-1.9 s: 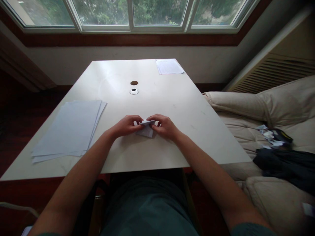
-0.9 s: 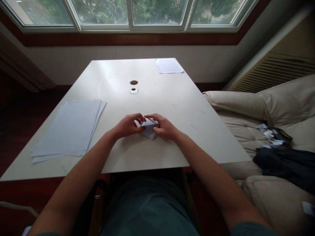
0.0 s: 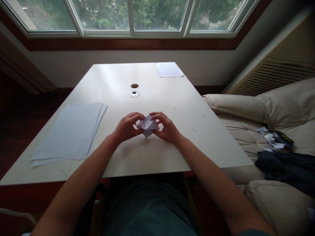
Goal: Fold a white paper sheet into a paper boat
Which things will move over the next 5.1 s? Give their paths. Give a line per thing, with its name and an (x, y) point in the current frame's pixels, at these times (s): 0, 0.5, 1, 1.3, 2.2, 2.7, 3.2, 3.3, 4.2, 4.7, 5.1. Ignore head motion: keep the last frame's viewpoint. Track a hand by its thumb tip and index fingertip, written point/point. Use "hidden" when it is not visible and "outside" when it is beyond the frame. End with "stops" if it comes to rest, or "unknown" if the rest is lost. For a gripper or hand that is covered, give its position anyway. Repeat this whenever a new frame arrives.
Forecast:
folded white paper boat: (148, 125) (148, 121) (149, 122) (152, 120) (147, 127) (148, 127) (149, 128) (149, 128) (148, 128) (150, 133) (150, 123)
left hand: (143, 128)/(145, 122) (142, 123)/(141, 121) (143, 123)/(143, 123) (143, 125)/(148, 123) (147, 125)/(146, 124) (143, 126)/(143, 120) (145, 135)/(147, 132) (146, 133)/(146, 132) (145, 127)/(144, 123) (146, 128)/(146, 122) (146, 122)/(147, 121)
right hand: (153, 130)/(151, 121) (153, 129)/(153, 120) (151, 126)/(154, 112) (155, 122)/(155, 110) (152, 126)/(150, 124) (153, 127)/(154, 121) (155, 131)/(150, 130) (155, 133)/(150, 130) (153, 126)/(152, 122) (152, 126)/(152, 125) (155, 123)/(152, 119)

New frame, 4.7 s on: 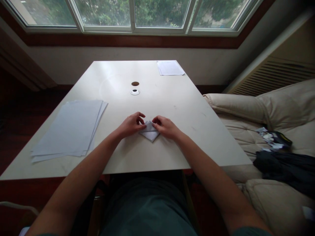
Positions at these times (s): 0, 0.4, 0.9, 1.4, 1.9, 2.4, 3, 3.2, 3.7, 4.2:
folded white paper boat: (150, 131) (151, 121) (149, 123) (147, 126) (147, 127) (148, 131) stops
left hand: (146, 126)/(146, 120) (146, 120)/(148, 119) (142, 127)/(145, 128) (144, 125)/(146, 120) (144, 126)/(142, 125) (141, 126)/(142, 127) (141, 126)/(142, 127) (141, 126)/(143, 127) (141, 126)/(145, 127) (141, 128)/(148, 128)

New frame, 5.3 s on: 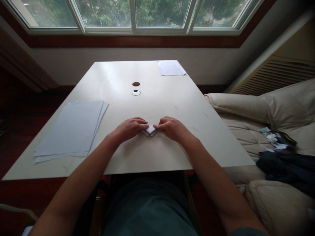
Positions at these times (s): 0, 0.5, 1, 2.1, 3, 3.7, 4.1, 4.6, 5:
folded white paper boat: (150, 130) (150, 132) (151, 132) (152, 131) (153, 132) (152, 129) (152, 123) stops
left hand: (142, 128)/(150, 129) (142, 133)/(151, 130) (146, 133)/(152, 131) (148, 126)/(150, 125) (148, 128)/(150, 127) (151, 128)/(152, 123) (150, 122)/(151, 117) (153, 121)/(152, 120) (151, 122)/(148, 122)
right hand: (159, 128)/(153, 128) (158, 134)/(151, 126) (156, 134)/(151, 130) (156, 130)/(154, 126) (156, 128)/(156, 125) (157, 128)/(155, 127) (157, 128)/(154, 119) (155, 126)/(152, 118) (158, 125)/(154, 120)

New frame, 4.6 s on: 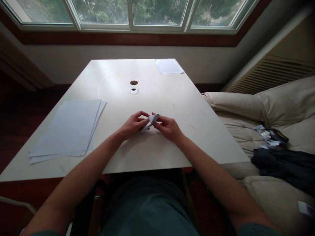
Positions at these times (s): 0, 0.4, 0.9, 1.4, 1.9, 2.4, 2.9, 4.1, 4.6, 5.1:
folded white paper boat: (151, 122) (152, 123) (155, 122) (155, 125) (150, 127) (151, 128) (151, 127) (151, 129) (151, 129) (150, 127)
left hand: (151, 119)/(150, 118) (149, 120)/(146, 120) (150, 123)/(147, 123) (147, 129)/(151, 129) (142, 128)/(147, 128) (143, 129)/(148, 130) (145, 129)/(150, 128) (146, 129)/(151, 129) (146, 126)/(149, 126) (145, 125)/(147, 123)
right hand: (153, 124)/(150, 117) (156, 124)/(152, 118) (159, 127)/(158, 121) (158, 129)/(159, 129) (158, 134)/(157, 130) (160, 128)/(154, 128) (158, 130)/(153, 123) (156, 128)/(151, 118) (157, 126)/(154, 124) (160, 124)/(156, 124)

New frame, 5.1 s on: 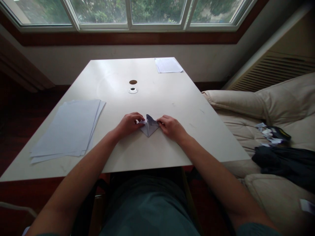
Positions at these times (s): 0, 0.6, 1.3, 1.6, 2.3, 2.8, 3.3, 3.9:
folded white paper boat: (149, 126) (150, 122) (147, 124) (148, 123) (147, 119) stops
left hand: (144, 124)/(146, 122) (142, 120)/(144, 121) (147, 120)/(145, 110) (143, 116)/(143, 118) (133, 114)/(134, 113) (139, 112)/(138, 115) (138, 115)/(140, 114) (135, 114)/(135, 115)
right hand: (159, 123)/(155, 123) (158, 122)/(159, 120) (153, 125)/(151, 123) (156, 122)/(154, 120) (163, 119)/(163, 119) (160, 123)/(159, 115) (154, 124)/(155, 115) (159, 117)/(160, 116)

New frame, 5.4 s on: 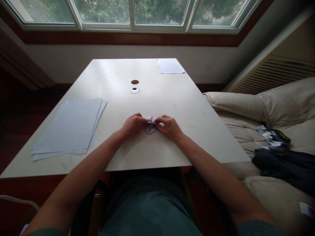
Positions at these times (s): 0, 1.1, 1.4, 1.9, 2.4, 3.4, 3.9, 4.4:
left hand: (148, 124)/(152, 120) (148, 123)/(147, 118) (147, 123)/(146, 119) (145, 122)/(145, 120) (142, 124)/(146, 119) stops
right hand: (155, 125)/(153, 124) (157, 124)/(152, 118) (156, 124)/(152, 117) (157, 125)/(152, 123) (155, 125)/(154, 125) (155, 124)/(153, 124) (156, 121)/(152, 118) (158, 118)/(156, 112)

